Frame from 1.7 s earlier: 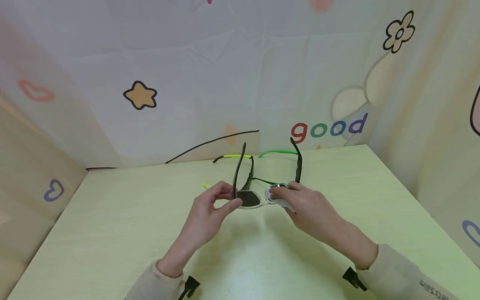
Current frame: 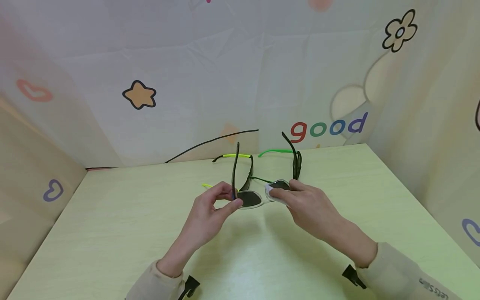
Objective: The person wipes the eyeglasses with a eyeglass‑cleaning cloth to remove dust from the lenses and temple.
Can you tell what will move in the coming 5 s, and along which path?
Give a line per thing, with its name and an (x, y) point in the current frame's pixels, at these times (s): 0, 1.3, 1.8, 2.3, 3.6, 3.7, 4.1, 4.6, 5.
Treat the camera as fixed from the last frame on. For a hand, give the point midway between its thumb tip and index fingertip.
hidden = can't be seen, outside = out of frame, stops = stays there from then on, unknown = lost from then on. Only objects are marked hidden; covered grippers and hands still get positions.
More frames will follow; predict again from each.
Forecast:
clear-framed sunglasses with black temples: (263, 197) (263, 197) (263, 198) (263, 198) (257, 193) (257, 193) (254, 195) (251, 196) (250, 196)
white eyeglass-cleaning cloth: (271, 193) (276, 186) (273, 193) (273, 194) (277, 204) (275, 204) (269, 206) (264, 208) (264, 211)
left hand: (242, 197) (242, 199) (241, 197) (240, 192) (247, 188) (249, 189) (251, 186) (250, 180) (246, 178)
right hand: (276, 195) (280, 192) (275, 197) (275, 194) (269, 197) (267, 197) (263, 199) (258, 200) (254, 204)

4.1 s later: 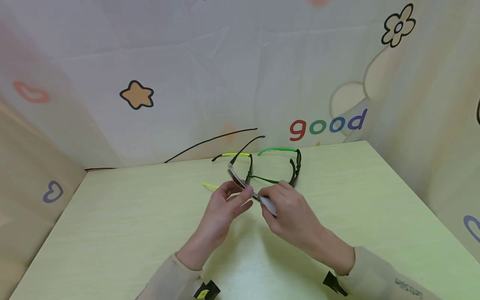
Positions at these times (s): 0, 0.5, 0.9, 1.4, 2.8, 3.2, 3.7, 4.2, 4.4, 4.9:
clear-framed sunglasses with black temples: (253, 193) (250, 194) (248, 194) (240, 191) (241, 192) (242, 191) (240, 193) (233, 196) (230, 196) (227, 195)
white eyeglass-cleaning cloth: (268, 205) (263, 207) (262, 209) (270, 202) (262, 220) (261, 222) (266, 223) (279, 219) (283, 219) (286, 214)
left hand: (250, 185) (248, 178) (245, 177) (239, 174) (240, 176) (244, 177) (243, 179) (238, 181) (236, 183) (232, 183)
right hand: (261, 198) (257, 198) (253, 202) (259, 201) (260, 211) (259, 213) (263, 214) (275, 211) (279, 209) (281, 205)

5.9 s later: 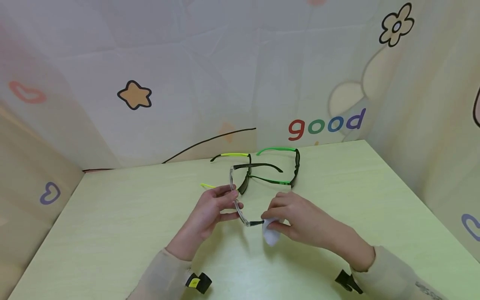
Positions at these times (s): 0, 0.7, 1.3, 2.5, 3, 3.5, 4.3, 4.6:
clear-framed sunglasses with black temples: (235, 200) (240, 201) (237, 202) (225, 201) (228, 201) (237, 202) (240, 209) (243, 211)
white eyeglass-cleaning cloth: (271, 231) (262, 235) (269, 235) (289, 224) (285, 227) (270, 237) (280, 184) (282, 183)
left hand: (240, 188) (243, 188) (241, 189) (232, 190) (233, 189) (240, 190) (244, 195) (246, 197)
right hand: (266, 221) (258, 224) (263, 224) (282, 215) (278, 218) (264, 226) (278, 177) (280, 176)

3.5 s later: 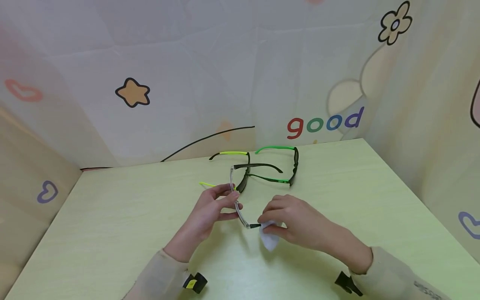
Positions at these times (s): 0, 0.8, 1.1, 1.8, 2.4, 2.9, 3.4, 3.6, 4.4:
clear-framed sunglasses with black temples: (236, 200) (239, 207) (241, 209) (235, 209) (239, 211) stops
white eyeglass-cleaning cloth: (269, 235) (279, 182) (281, 181) (288, 185) (283, 179) (279, 178) (279, 177) (281, 178) (274, 166)
left hand: (239, 188) (243, 193) (245, 195) (241, 196) (245, 198) stops
right hand: (263, 224) (277, 175) (279, 174) (284, 176) (282, 171) (280, 170) (280, 173) (276, 180) (282, 167)

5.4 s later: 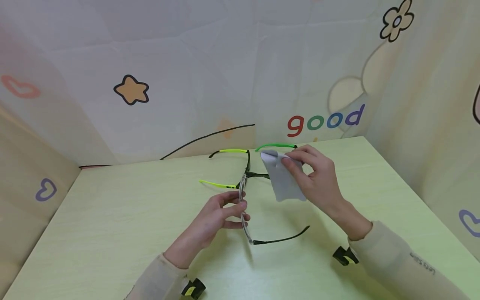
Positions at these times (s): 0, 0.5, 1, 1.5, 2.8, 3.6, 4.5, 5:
clear-framed sunglasses with black temples: (242, 212) (245, 218) (244, 213) (245, 214) (244, 216) (233, 208) (245, 215) (252, 220)
white eyeglass-cleaning cloth: (283, 176) (279, 178) (273, 192) (273, 189) (271, 193) (280, 192) (273, 191) (266, 193)
left hand: (248, 198) (252, 203) (250, 200) (251, 200) (250, 202) (241, 195) (251, 202) (257, 205)
right hand: (283, 160) (283, 156) (273, 174) (271, 181) (271, 185) (282, 183) (273, 182) (267, 185)

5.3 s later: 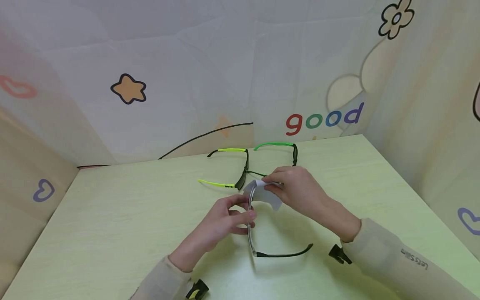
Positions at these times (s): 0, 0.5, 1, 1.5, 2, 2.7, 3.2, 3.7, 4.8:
clear-framed sunglasses with black temples: (250, 219) (244, 214) (231, 205) (200, 187) (189, 187) (188, 184) stops
white eyeglass-cleaning cloth: (264, 193) (268, 191) (275, 188) (291, 182) (291, 181) (290, 182) (286, 182) (286, 182) (280, 185)
left hand: (256, 203) (249, 199) (238, 192) (207, 179) (196, 179) (195, 179) (193, 173) (193, 164) (237, 184)
right hand: (264, 184) (269, 182) (278, 178) (294, 172) (296, 171) (294, 172) (291, 172) (290, 172) (283, 175)

